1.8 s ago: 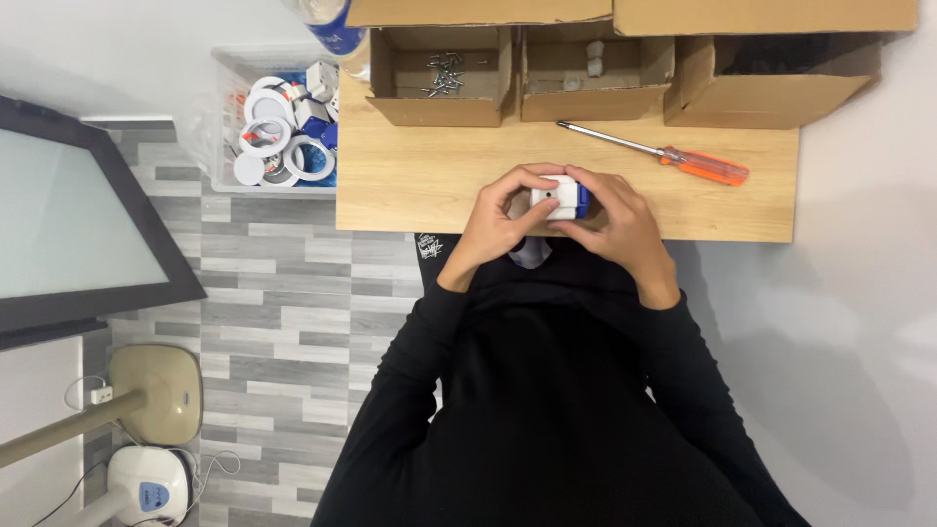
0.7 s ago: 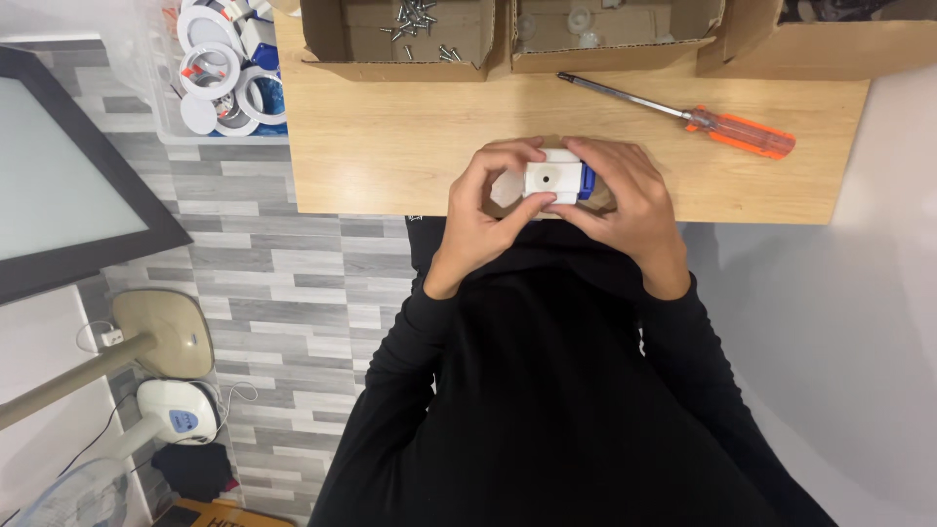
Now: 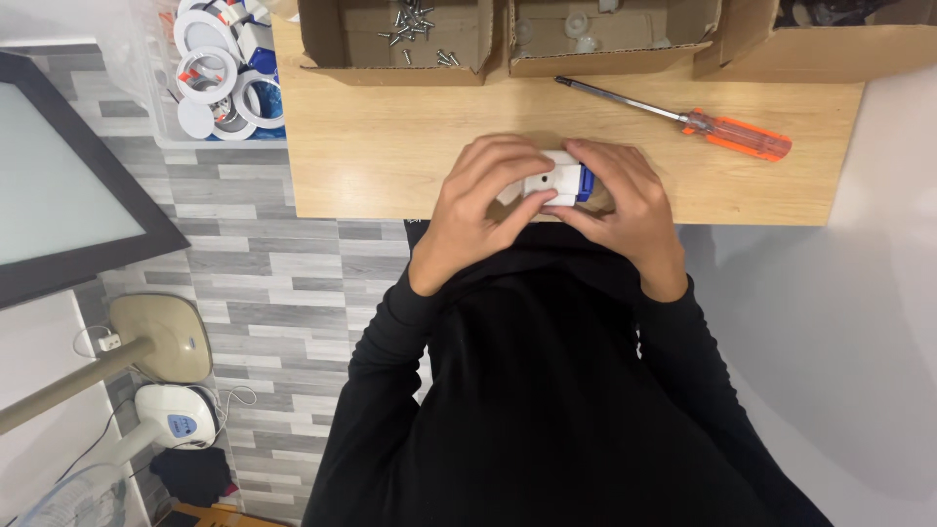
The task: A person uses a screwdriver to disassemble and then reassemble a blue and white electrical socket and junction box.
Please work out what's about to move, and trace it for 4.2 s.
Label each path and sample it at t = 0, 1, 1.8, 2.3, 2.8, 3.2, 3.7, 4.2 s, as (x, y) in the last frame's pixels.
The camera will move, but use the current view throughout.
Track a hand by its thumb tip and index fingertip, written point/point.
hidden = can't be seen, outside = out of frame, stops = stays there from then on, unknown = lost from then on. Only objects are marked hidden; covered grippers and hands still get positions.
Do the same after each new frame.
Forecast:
white and blue socket box: (556, 180) (561, 181) (560, 179) (556, 173) (531, 137) stops
orange-handled screwdriver: (681, 119) (681, 119) (681, 119) (677, 119) (733, 158) (695, 175) (691, 180) (686, 186)
white plastic threaded cap: (543, 179) (545, 79) hidden hidden hidden hidden hidden hidden
left hand: (554, 193)/(553, 166) (551, 91)/(568, 84) (545, 100)/(558, 88) (585, 197)/(583, 162) (560, 162)/(559, 128) stops
right hand: (544, 200)/(569, 142) (547, 210)/(574, 151) (547, 219)/(580, 144) (717, 136)/(741, 122) (819, 174)/(835, 167) (778, 175)/(792, 172) (773, 179)/(769, 178) (772, 174)/(746, 180)

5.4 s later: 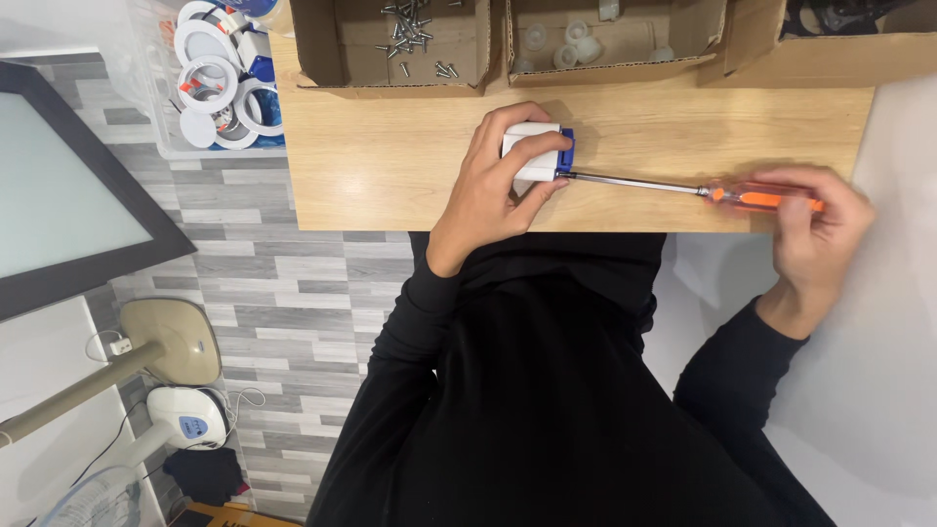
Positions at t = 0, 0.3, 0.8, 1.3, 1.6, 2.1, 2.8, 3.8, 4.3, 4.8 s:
orange-handled screwdriver: (700, 192) (700, 195) (700, 195) (695, 197) (704, 197) (702, 194) (703, 196) (708, 195) (725, 196) (737, 194)
small metal screw: hidden hidden (560, 174) (559, 175) (562, 175) (563, 173) (563, 171) (565, 174) (576, 170) (430, 51)
left hand: (568, 178)/(564, 140) (567, 176)/(564, 141) (567, 177)/(563, 142) (568, 177)/(564, 141) (570, 176)/(564, 141) (570, 174)/(565, 139) (568, 173)/(563, 128) (559, 174)/(558, 131) (570, 174)/(573, 163) (427, 52)/(422, 47)
right hand: (787, 181)/(763, 177) (756, 200)/(766, 189) (770, 182)/(762, 184) (783, 171)/(752, 204) (758, 208)/(777, 194) (770, 181)/(761, 185) (781, 181)/(764, 194) (765, 207)/(778, 191) (788, 215)/(799, 203) (797, 225)/(815, 210)

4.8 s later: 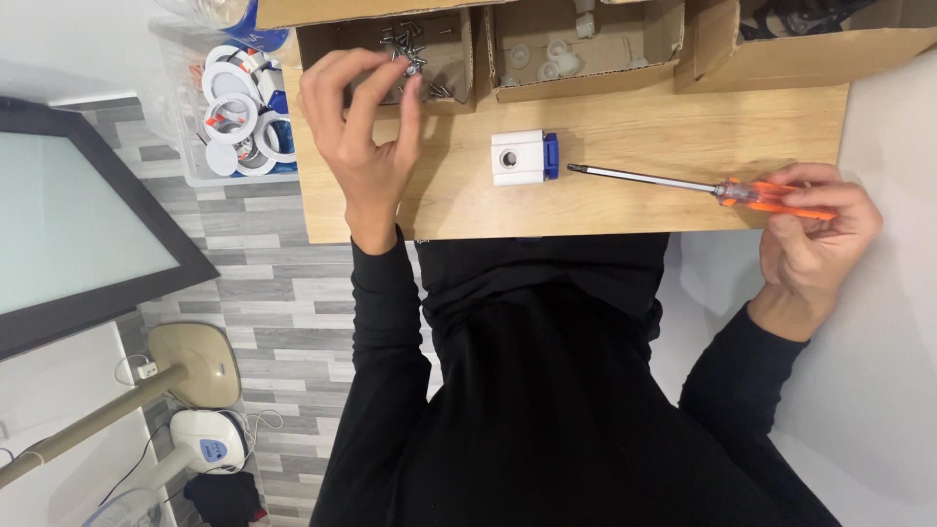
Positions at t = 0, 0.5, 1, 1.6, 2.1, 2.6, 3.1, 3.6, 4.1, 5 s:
orange-handled screwdriver: (713, 189) (720, 175) (705, 183) (687, 190) (680, 198) stops
left hand: (409, 70)/(404, 66) (559, 188)/(529, 118) (543, 185)/(535, 168) (548, 189)/(544, 165) stops
right hand: (776, 217)/(794, 202) (813, 180)/(827, 173) (802, 174)/(805, 176) (778, 180)/(785, 176) (751, 192)/(758, 191) (737, 192)/(729, 195) (746, 201)/(734, 176) (723, 216)/(750, 177) (722, 213)/(746, 195) (727, 212)/(728, 184)

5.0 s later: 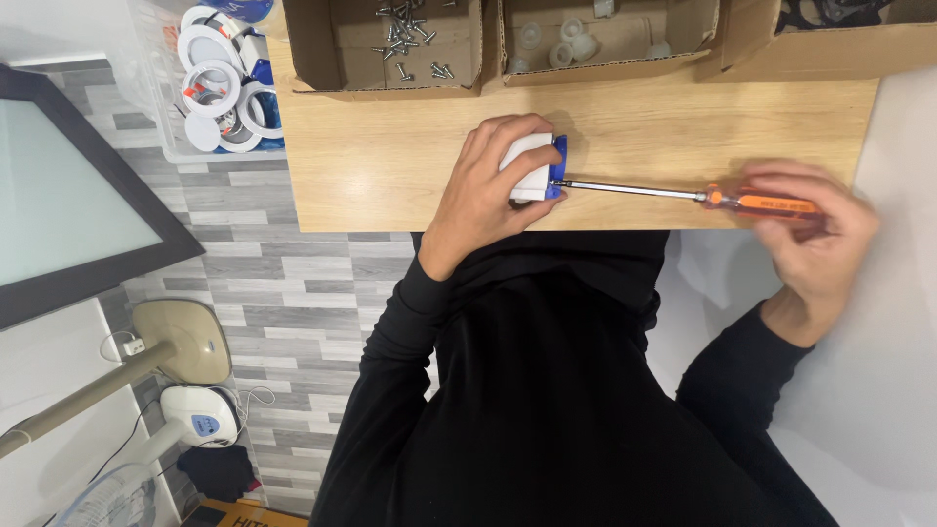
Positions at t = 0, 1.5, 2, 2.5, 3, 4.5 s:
orange-handled screwdriver: (695, 196) (703, 197) (701, 199) (701, 199) (709, 196) (749, 168)
left hand: (566, 187)/(556, 158) (553, 185)/(570, 148) (547, 183)/(569, 147) (549, 181)/(572, 147) (555, 181)/(576, 147) (571, 187)/(545, 133)
right hand: (753, 214)/(754, 182) (739, 217)/(770, 200) (741, 209)/(770, 191) (769, 186)/(760, 187) (761, 217)/(778, 213) (837, 188)/(857, 182)

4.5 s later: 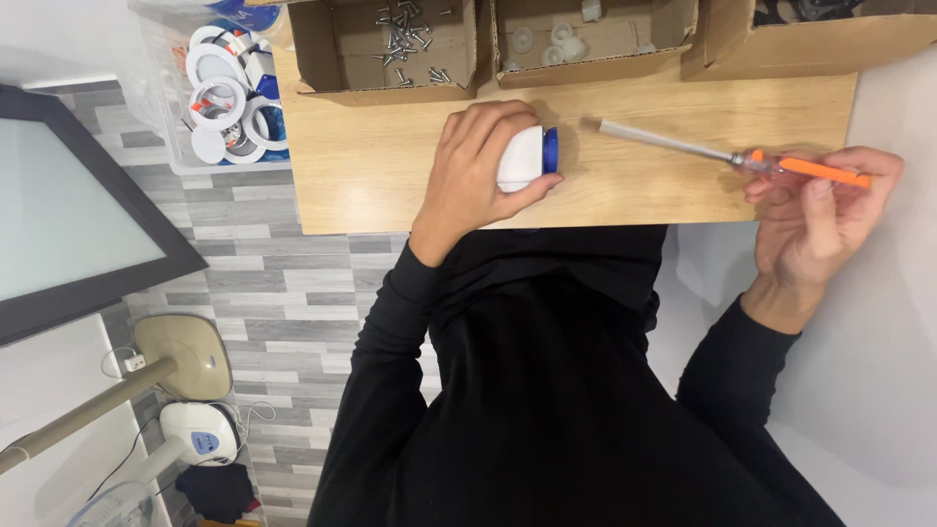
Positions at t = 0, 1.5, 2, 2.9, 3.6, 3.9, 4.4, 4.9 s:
orange-handled screwdriver: (732, 158) (702, 180) (692, 189) (686, 192) stops
left hand: (561, 176)/(535, 125) (563, 185)/(552, 159) (557, 183)/(563, 156) stops
right hand: (815, 172)/(835, 167) (816, 171)/(811, 168) (770, 185)/(783, 178) (744, 224)/(763, 174) (748, 201)/(749, 169) (752, 187)/(758, 177) (749, 179)/(746, 179) (746, 216)/(751, 175)

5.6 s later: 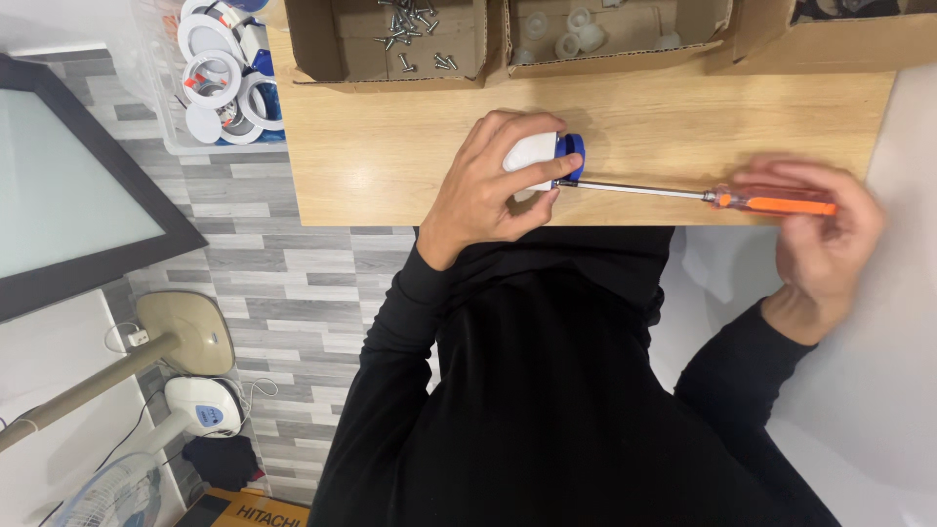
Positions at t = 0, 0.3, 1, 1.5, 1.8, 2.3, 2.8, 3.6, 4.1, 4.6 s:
orange-handled screwdriver: (704, 195) (707, 198) (710, 196) (709, 196) (725, 199) (756, 185) (767, 174) (734, 185) (720, 190) (710, 193)
small metal screw: (556, 183) (558, 182) (559, 179) (557, 182) (560, 179) (509, 119) hidden hidden hidden hidden
left hand: (555, 183)/(579, 159) (553, 181)/(577, 159) (554, 178)/(576, 158) (554, 176)/(572, 158) (562, 174)/(575, 159) (507, 132)/(497, 120) (492, 146)/(471, 144) (570, 186)/(546, 157) (562, 181)/(559, 162) (558, 186)/(569, 157)
right hand: (789, 215)/(777, 170) (771, 193)/(777, 182) (773, 202)/(791, 189) (784, 192)/(780, 187) (797, 221)/(805, 201) (824, 229)/(836, 199) (869, 198)/(877, 188) (839, 187)/(841, 183) (820, 194)/(830, 183) (806, 179)/(790, 191)

